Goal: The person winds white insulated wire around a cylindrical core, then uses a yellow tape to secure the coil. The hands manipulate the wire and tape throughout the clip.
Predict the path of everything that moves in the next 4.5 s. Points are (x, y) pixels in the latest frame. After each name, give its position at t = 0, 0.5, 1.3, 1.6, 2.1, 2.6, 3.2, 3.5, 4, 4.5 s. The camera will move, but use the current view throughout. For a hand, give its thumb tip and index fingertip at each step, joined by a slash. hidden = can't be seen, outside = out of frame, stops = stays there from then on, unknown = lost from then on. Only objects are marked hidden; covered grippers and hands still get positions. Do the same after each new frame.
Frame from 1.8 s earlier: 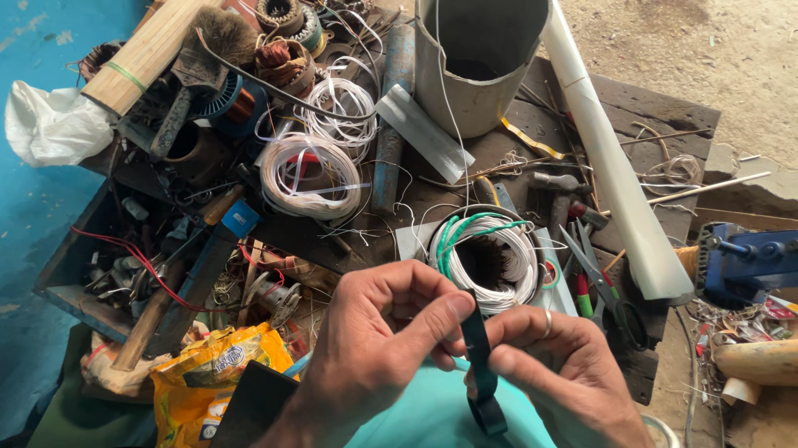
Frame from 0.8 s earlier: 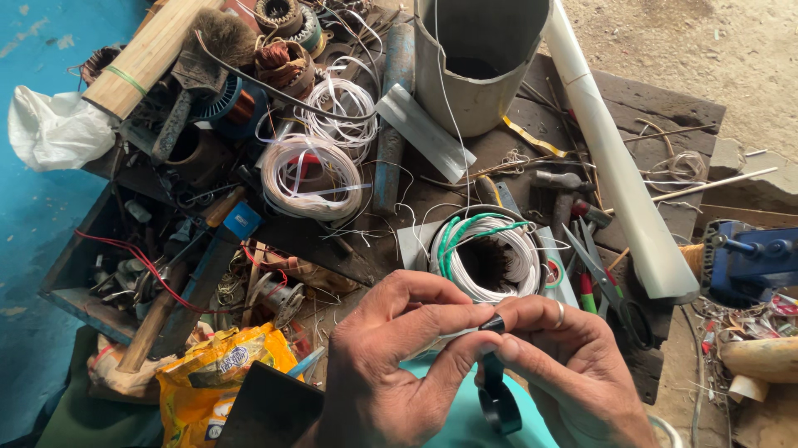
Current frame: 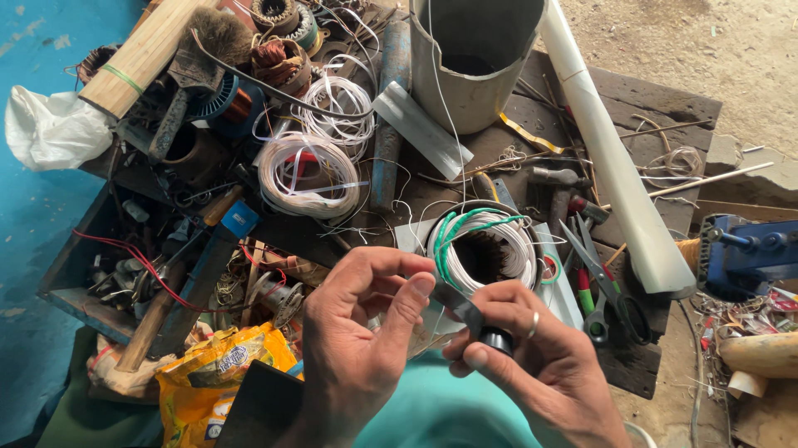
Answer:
black tape roll: (495, 342) (491, 325) (478, 338) (467, 385) (476, 363) (474, 381) (492, 433) (570, 296) hidden hidden
black and yellow tape strip: (451, 300) (461, 292) (429, 280) (440, 315) (423, 319) (404, 317) (429, 305) (424, 304) (499, 313) (535, 297)
left hand: (430, 281)/(424, 266) (458, 324)/(457, 321) (460, 317)/(463, 309) (433, 303)/(452, 301) (458, 351)/(476, 334) (478, 375)/(471, 343) (449, 301)/(459, 323) (451, 320)/(458, 327) (557, 426)/(517, 292) (566, 394)/(530, 268)
right hand: (476, 357)/(460, 318) (477, 359)/(499, 283) (462, 366)/(485, 351) (476, 422)/(476, 406) (466, 393)/(468, 371) (466, 416)/(466, 375) (483, 443)/(490, 393) (571, 311)/(576, 303) (586, 264)/(600, 242) (545, 324)/(530, 315)

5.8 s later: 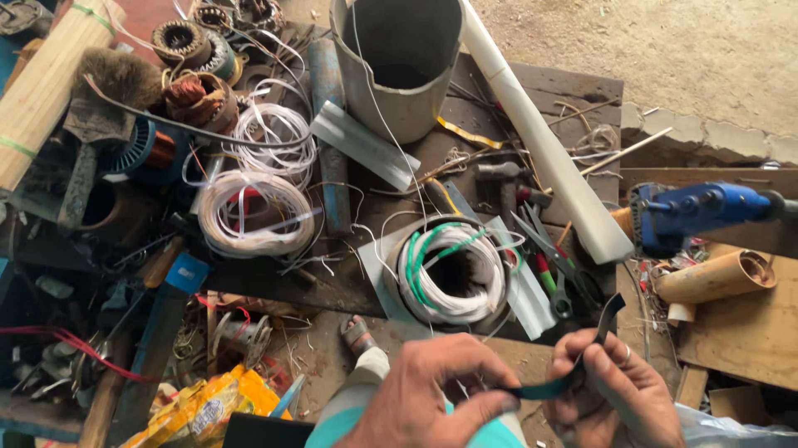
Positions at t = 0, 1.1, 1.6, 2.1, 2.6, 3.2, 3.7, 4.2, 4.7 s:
black and yellow tape strip: (574, 371) (588, 383) (570, 367) (533, 382) (574, 368) (572, 372) (552, 391) (543, 373) (551, 378)
left hand: (511, 404)/(512, 380) (595, 419)/(597, 390) (568, 383)/(558, 376) (514, 368)/(528, 380) (561, 390)/(564, 387) (564, 394)/(561, 394) (529, 392)/(536, 402) (536, 393)/(527, 388) (541, 402)/(528, 398)
right hand: (600, 362)/(578, 349) (602, 381)/(589, 369) (567, 374)/(577, 360) (537, 387)/(543, 378) (573, 357)/(568, 349) (575, 367)/(570, 357) (545, 357)/(530, 334) (554, 374)/(545, 350) (567, 377)/(563, 366)

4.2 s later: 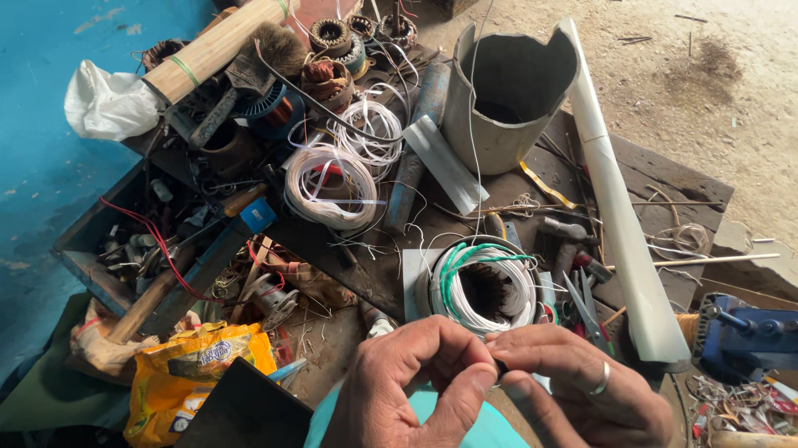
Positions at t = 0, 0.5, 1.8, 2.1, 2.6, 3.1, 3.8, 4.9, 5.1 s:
black and yellow tape strip: (499, 368) (504, 375) (509, 333) (487, 316) (490, 337) (485, 315) (478, 318) (475, 319) (485, 339)
twisted green wire: (471, 258) (471, 258) (471, 258) (476, 269) (489, 281) (480, 298) (464, 295) (469, 289) (475, 288)
left hand: (483, 375)/(478, 373) (485, 385)/(475, 381) (453, 279)/(449, 248) (456, 280)/(458, 263) (459, 291)/(468, 278) (463, 304)/(471, 295) (465, 298)/(469, 291) (463, 294)/(466, 301) (462, 290)/(464, 296)
right hand: (511, 380)/(508, 353) (522, 386)/(521, 374) (498, 299)/(488, 297) (484, 285)/(476, 282) (493, 298)/(481, 300) (506, 311)/(505, 286) (485, 323)/(483, 301) (469, 305)/(471, 294) (475, 324)/(486, 305)

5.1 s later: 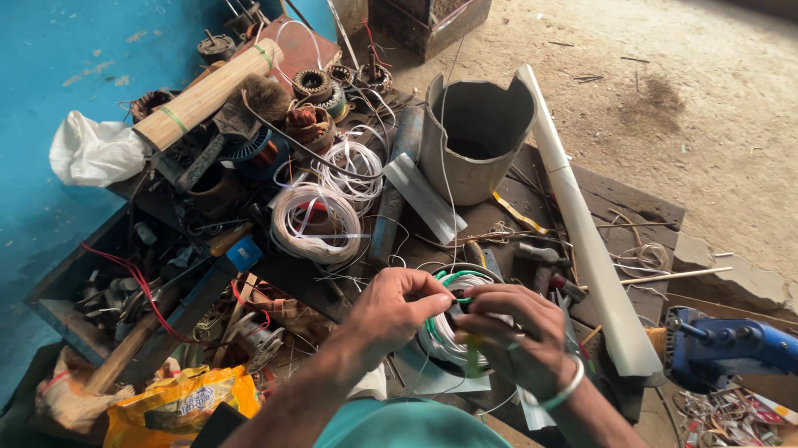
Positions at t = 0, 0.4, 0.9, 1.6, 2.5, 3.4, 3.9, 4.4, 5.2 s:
black and yellow tape strip: (471, 346) (463, 264) (485, 316) (514, 306) (465, 293) (487, 321) (481, 308) (479, 309) (463, 309)
twisted green wire: (459, 300) (478, 315) (479, 301) (483, 313) (470, 312) (482, 312) (471, 303) (471, 297) (471, 293)
left hand: (448, 304)/(450, 310) (467, 322)/(463, 305) (462, 299)/(466, 316) (463, 303)/(462, 308) (457, 309)/(457, 313) (468, 309)/(466, 312) (461, 300)/(462, 303) (458, 297)/(456, 301) (453, 290)/(454, 293)
right hand: (461, 333)/(469, 313) (462, 288)/(479, 303) (496, 308)/(487, 293) (490, 292)/(499, 278) (480, 308)/(475, 298) (492, 339)/(458, 306) (461, 335)/(443, 295) (467, 339)/(467, 291) (461, 313)/(495, 293)

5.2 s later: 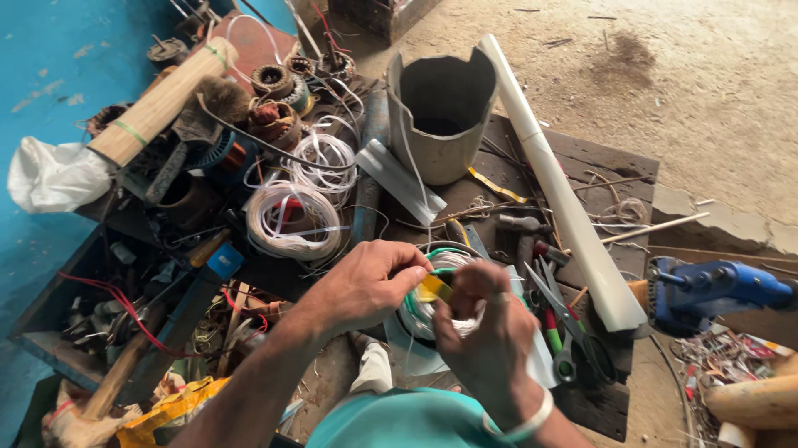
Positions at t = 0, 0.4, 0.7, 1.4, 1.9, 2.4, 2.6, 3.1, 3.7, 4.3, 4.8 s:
black and yellow tape strip: (433, 289) (438, 323) (439, 323) (449, 304) (500, 305) (446, 243) (464, 292) (445, 293) (434, 238) (460, 314) (446, 272)
twisted green wire: (439, 273) (442, 278) (433, 276) (442, 281) (453, 281) (456, 276) (455, 278) (435, 282) (451, 277) (440, 272) (442, 278)
left hand: (422, 272)/(426, 275) (423, 278)/(427, 281) (421, 275)/(425, 276) (433, 286)/(433, 287) (428, 287)/(431, 284) (448, 278)/(441, 272) (438, 279)/(440, 294) (433, 275)/(435, 292) (442, 285)/(435, 274) (435, 267)/(430, 282) (440, 287)/(435, 269)
right hand: (433, 294)/(461, 269) (463, 299)/(472, 271) (432, 305)/(432, 287) (451, 272)/(442, 245) (456, 268)/(461, 259) (459, 262)/(453, 252) (457, 289)/(452, 273) (451, 290)/(445, 278) (441, 257)/(448, 265) (448, 304)/(450, 288) (443, 258)/(446, 267)

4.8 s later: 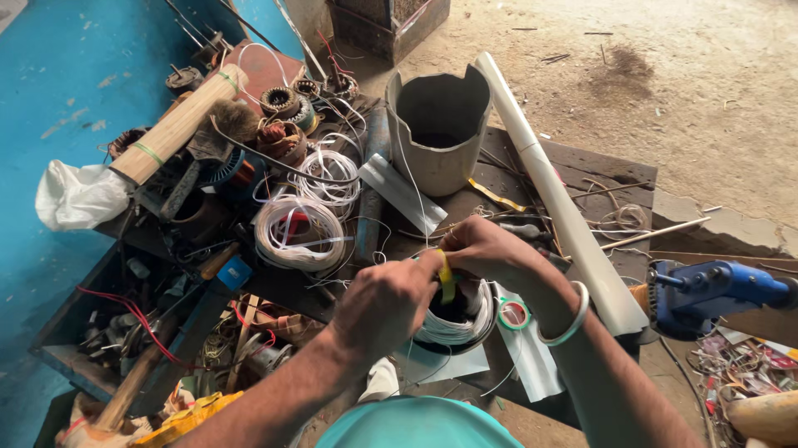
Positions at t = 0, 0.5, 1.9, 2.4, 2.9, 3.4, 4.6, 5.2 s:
black and yellow tape strip: (445, 276) (447, 266) (444, 294) (438, 303) (437, 233) (464, 297) (444, 296) (448, 304)
twisted green wire: (438, 280) (435, 277) (443, 272) (428, 276) (446, 277) (454, 279) (435, 265) (445, 279)
left hand: (436, 288)/(431, 271) (437, 283)/(434, 266) (431, 269)/(431, 282) (430, 271)/(428, 287) (440, 288)/(432, 265) (445, 282)/(443, 300) (432, 267)/(427, 286) (442, 280)/(434, 286)
right hand: (442, 262)/(445, 271) (436, 237)/(446, 257) (449, 313)/(445, 301) (436, 285)/(438, 271) (434, 261)/(450, 271) (460, 289)/(459, 273) (447, 283)/(456, 273) (452, 264)/(444, 258)

